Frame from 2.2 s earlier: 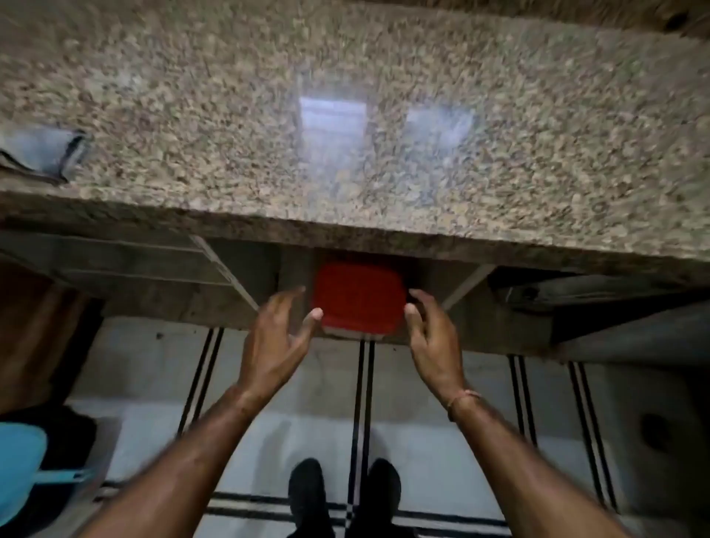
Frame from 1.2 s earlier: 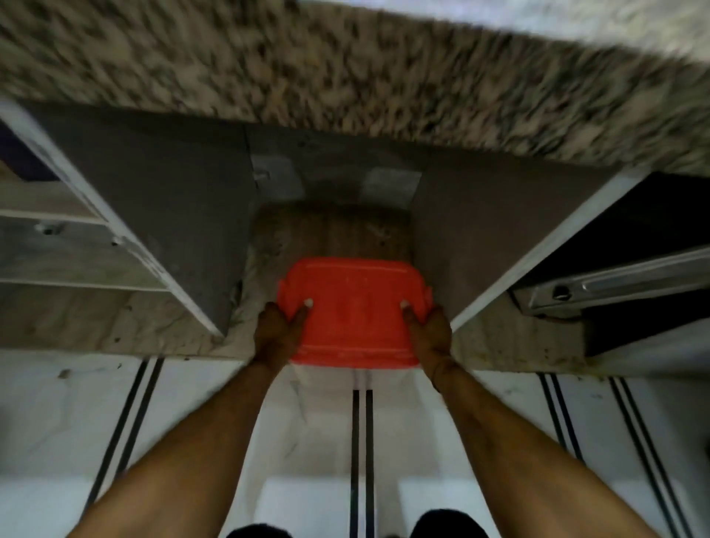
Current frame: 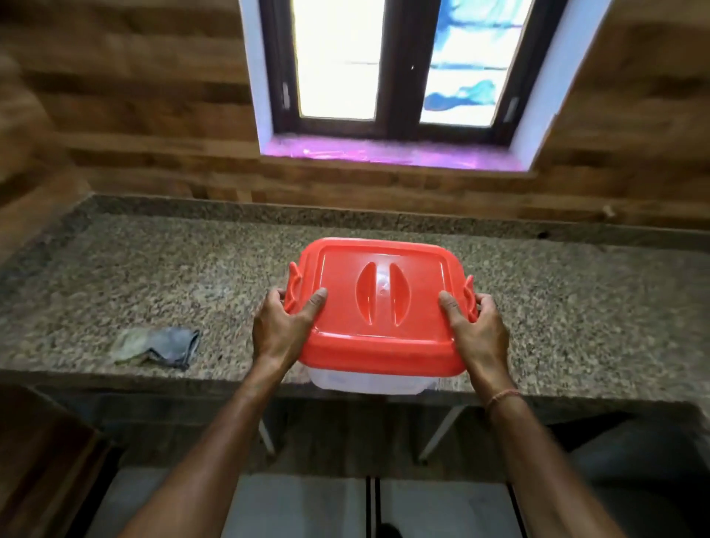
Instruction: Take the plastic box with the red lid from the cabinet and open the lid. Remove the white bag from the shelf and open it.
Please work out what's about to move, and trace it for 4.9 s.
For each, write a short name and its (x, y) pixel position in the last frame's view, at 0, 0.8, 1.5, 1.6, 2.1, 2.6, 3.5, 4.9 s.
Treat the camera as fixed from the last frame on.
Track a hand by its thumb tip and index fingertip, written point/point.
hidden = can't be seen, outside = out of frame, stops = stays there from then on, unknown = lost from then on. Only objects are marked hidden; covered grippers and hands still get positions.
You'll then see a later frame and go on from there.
clear plastic box: (373, 382) (414, 275) (406, 278) (404, 281) (400, 268) (400, 268) (400, 268) (402, 250)
red plastic lid: (382, 303) (417, 230) (411, 232) (409, 235) (408, 222) (402, 217) (538, 221) (524, 286)
left hand: (323, 287)/(298, 295) (371, 212)/(354, 231) (338, 226)/(352, 247) (342, 230)/(351, 249) (361, 207)/(361, 217) (358, 207)/(335, 206) (472, 208)/(472, 231) (470, 221)/(443, 221)
right hand: (444, 290)/(462, 295) (460, 218)/(465, 226) (477, 218)/(462, 245) (482, 225)/(465, 249) (461, 214)/(453, 230) (450, 210)/(460, 219) (572, 237)/(577, 231) (525, 262)/(535, 256)

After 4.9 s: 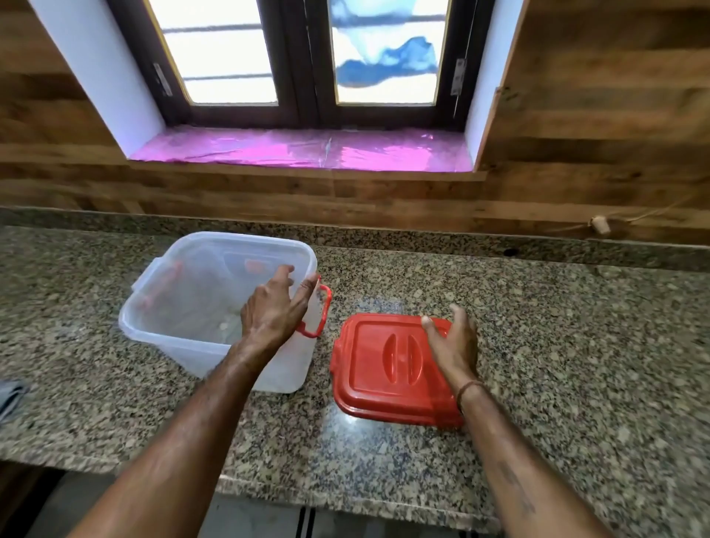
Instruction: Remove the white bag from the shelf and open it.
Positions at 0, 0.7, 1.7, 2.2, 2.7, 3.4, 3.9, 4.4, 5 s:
clear plastic box: (222, 311) (201, 312) stops
red plastic lid: (399, 366) (417, 368) stops
white bag: hidden outside outside outside outside outside (25, 296) (73, 350) (38, 338)
left hand: (313, 272)/(292, 265) outside outside outside outside outside outside outside outside
right hand: (425, 318)/(450, 305) outside/(17, 117) outside outside outside outside (23, 228)/(12, 228) (80, 293)/(67, 294) outside

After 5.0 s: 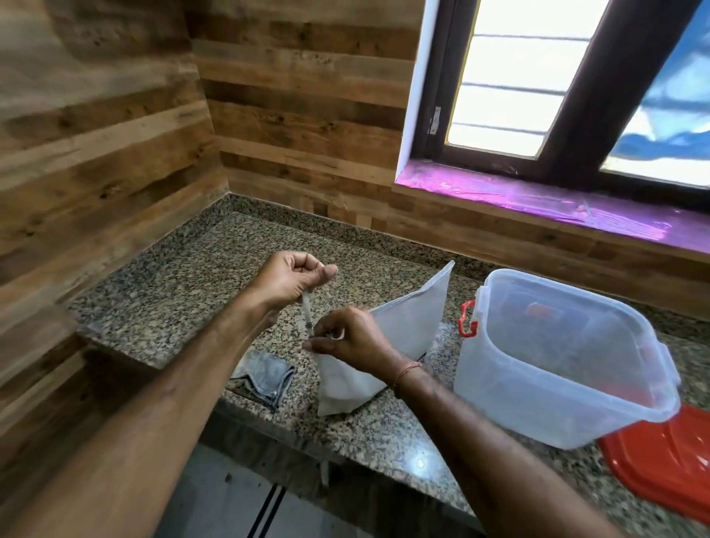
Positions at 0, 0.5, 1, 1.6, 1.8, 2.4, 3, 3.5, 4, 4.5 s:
white bag: (388, 338) (375, 350) (370, 357) (386, 357) (394, 354) (400, 345) (393, 349) stops
left hand: (337, 269)/(326, 278) (332, 361)/(327, 342) (322, 358)/(316, 353) (370, 336)/(353, 337) (403, 321)/(389, 319) (378, 336)/(369, 334) (350, 359)/(338, 364) (326, 364)/(327, 371) (349, 374)/(343, 373) (344, 372)/(347, 376)
right hand: (303, 343)/(316, 344) (322, 334)/(332, 341) (393, 294)/(399, 307) (431, 292)/(444, 309) (435, 293)/(448, 309) (466, 260)/(465, 267) (453, 267)/(454, 274) (446, 281)/(456, 276) (455, 285)/(446, 271) (444, 275)/(446, 274)

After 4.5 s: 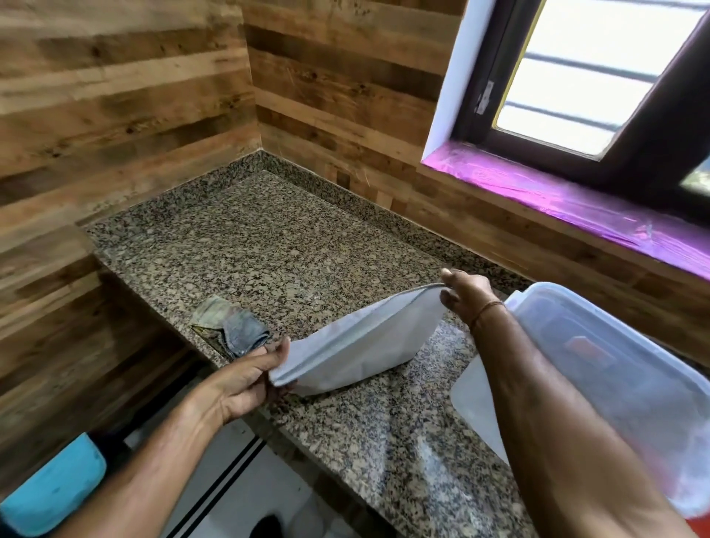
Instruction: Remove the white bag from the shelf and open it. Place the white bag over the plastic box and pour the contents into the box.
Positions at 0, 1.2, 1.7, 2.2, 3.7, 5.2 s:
white bag: (364, 342) (357, 347) (354, 342) (352, 338) (625, 336) (624, 360)
right hand: (441, 272)/(443, 272) (412, 296)/(435, 320) unknown

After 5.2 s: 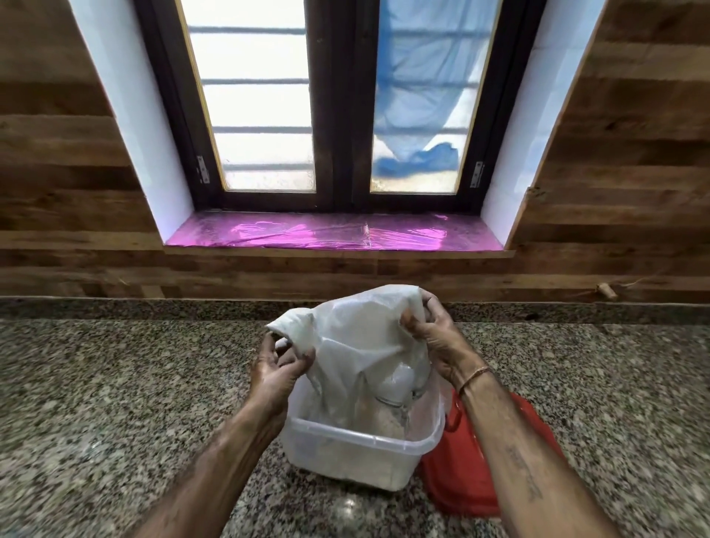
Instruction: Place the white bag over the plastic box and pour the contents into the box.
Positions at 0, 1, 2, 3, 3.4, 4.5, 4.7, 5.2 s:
white bag: (357, 346) (354, 350) (357, 364) (372, 359) (365, 361) stops
left hand: (320, 345)/(299, 329) (283, 342)/(275, 331) (277, 332)/(275, 333) (370, 332)/(349, 309) (309, 334)/(298, 337) (362, 304)/(349, 314) (354, 297)/(344, 314) (376, 283)/(371, 282)
right hand: (399, 318)/(408, 296) (415, 306)/(408, 293) (419, 305)/(427, 304) (428, 293)/(430, 305) (423, 293)/(423, 305) (453, 292)/(429, 290) (433, 322)/(416, 310) (415, 308)/(431, 318)

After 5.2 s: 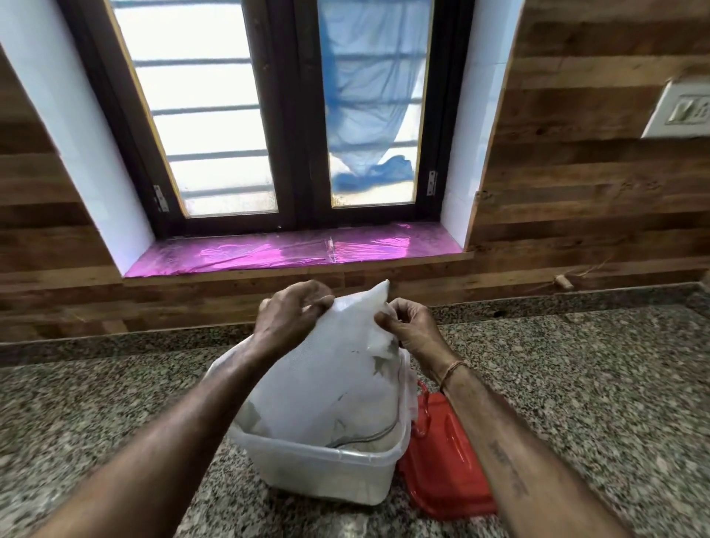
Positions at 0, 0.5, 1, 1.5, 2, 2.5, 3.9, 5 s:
white bag: (324, 374) (342, 377) (330, 378) (326, 380) (325, 379) (320, 371) (309, 347) (314, 369)
left hand: (332, 295)/(328, 295) (388, 277)/(381, 283) (355, 295)/(346, 303) (328, 311)/(316, 314) (320, 319)/(309, 335) (292, 316)/(280, 305) (269, 318)/(267, 301) (277, 325)/(276, 286)
right hand: (373, 316)/(389, 324) (379, 330)/(394, 338) (378, 305)/(380, 308) (362, 316)/(374, 316) (360, 318)/(370, 316) (327, 312)/(335, 313) (340, 275)/(335, 278) (329, 305)/(317, 312)

